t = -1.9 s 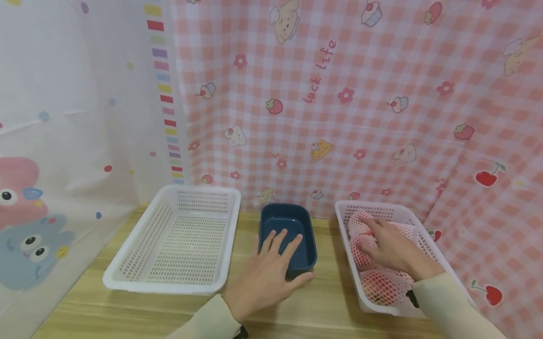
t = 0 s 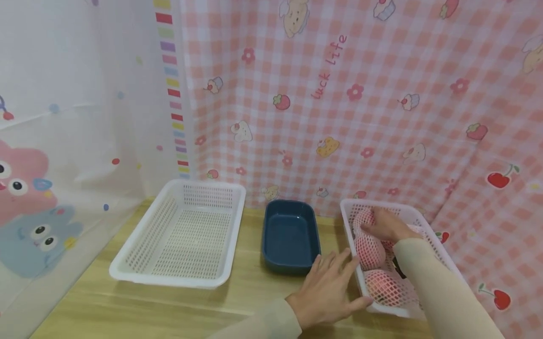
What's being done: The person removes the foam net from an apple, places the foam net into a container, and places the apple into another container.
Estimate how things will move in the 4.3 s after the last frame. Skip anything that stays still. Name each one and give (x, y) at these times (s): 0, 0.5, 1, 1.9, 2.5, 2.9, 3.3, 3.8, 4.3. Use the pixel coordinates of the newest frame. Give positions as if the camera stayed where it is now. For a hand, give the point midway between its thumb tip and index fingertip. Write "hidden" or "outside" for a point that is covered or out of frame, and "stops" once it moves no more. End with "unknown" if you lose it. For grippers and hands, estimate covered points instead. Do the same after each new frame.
red apple: (366, 222) (366, 222) (360, 223) (361, 220) (361, 214) (362, 209) (359, 204) (349, 206) (335, 213)
white foam net: (364, 222) (364, 222) (359, 223) (359, 221) (360, 216) (360, 213) (356, 209) (346, 212) (332, 221)
right hand: (362, 215) (359, 224) (355, 220) (354, 221) (356, 213) (356, 207) (351, 202) (342, 202) (329, 209)

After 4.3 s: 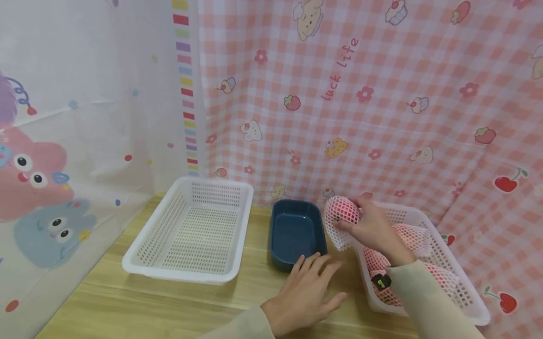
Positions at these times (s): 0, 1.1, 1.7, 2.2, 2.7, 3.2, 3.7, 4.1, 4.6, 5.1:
red apple: (343, 213) (326, 232) (321, 243) (317, 252) (310, 264) (304, 277) (299, 293) (295, 298) (295, 293) (296, 293)
white foam net: (340, 220) (324, 239) (319, 252) (316, 261) (309, 273) (305, 286) (301, 299) (299, 303) (300, 296) (297, 295)
left hand: (338, 273) (305, 263) (297, 263) (291, 265) (285, 269) (282, 274) (281, 278) stops
right hand: (336, 209) (318, 226) (314, 238) (310, 246) (303, 257) (297, 268) (290, 284) (287, 284) (294, 275) (288, 280)

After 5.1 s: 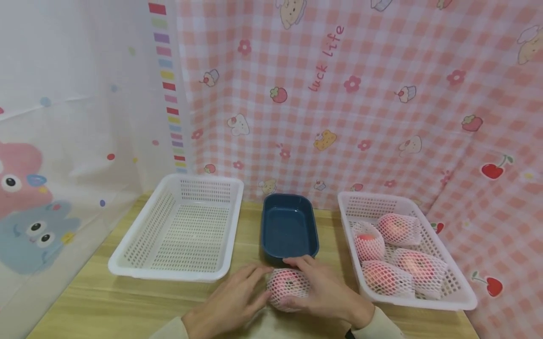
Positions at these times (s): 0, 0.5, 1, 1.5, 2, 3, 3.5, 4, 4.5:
red apple: (288, 287) (287, 289) (290, 284) (290, 280) (287, 282) (276, 286) (271, 286) (267, 285) (264, 283)
right hand: (280, 274) (278, 282) (283, 277) (284, 272) (282, 274) (280, 277) (285, 279) (289, 273) (293, 264)

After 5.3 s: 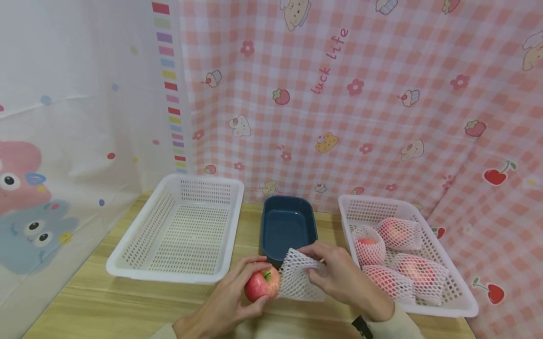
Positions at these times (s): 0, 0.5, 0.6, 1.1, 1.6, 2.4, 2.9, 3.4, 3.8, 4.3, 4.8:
red apple: (262, 283) (262, 285) (262, 286) (261, 287) (262, 287) (263, 288) (265, 287) (263, 287) (261, 286) (257, 283) (251, 278)
white foam net: (300, 277) (300, 268) (300, 266) (298, 259) (297, 247) (292, 221) (286, 210) (281, 219) (281, 225) (283, 230) (286, 231)
left hand: (269, 276) (268, 278) (268, 279) (269, 281) (271, 285) (273, 291) (277, 289) (274, 288) (271, 287) (269, 282) (265, 273)
right hand: (299, 257) (302, 251) (302, 249) (302, 244) (302, 233) (295, 214) (287, 206) (283, 217) (280, 230) (280, 236) (278, 232)

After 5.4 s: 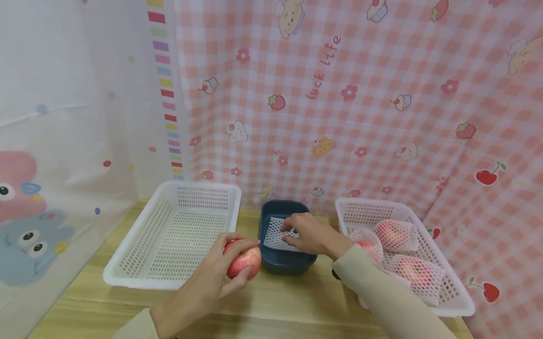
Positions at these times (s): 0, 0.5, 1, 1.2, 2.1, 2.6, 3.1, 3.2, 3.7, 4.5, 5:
red apple: (243, 259) (221, 235) (206, 217) (204, 215) (210, 207) (214, 211) (217, 214) stops
left hand: (254, 253) (235, 228) (219, 210) (215, 209) (219, 200) (225, 204) (227, 208) (226, 206) (228, 197) (270, 223) (290, 243)
right hand: (280, 233) (290, 239) (304, 235) (307, 236) (318, 233) (333, 232) (348, 232) (349, 232) (351, 229) (353, 231) (354, 237)

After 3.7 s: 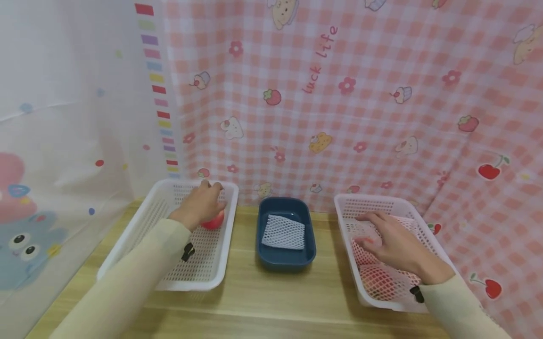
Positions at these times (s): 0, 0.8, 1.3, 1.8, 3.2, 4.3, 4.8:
left hand: (225, 195) (267, 221) (287, 242) (301, 255) (354, 286) (358, 291) (358, 291)
right hand: (350, 226) (352, 229) (353, 235) (353, 238) (346, 243) (348, 245) (350, 237)

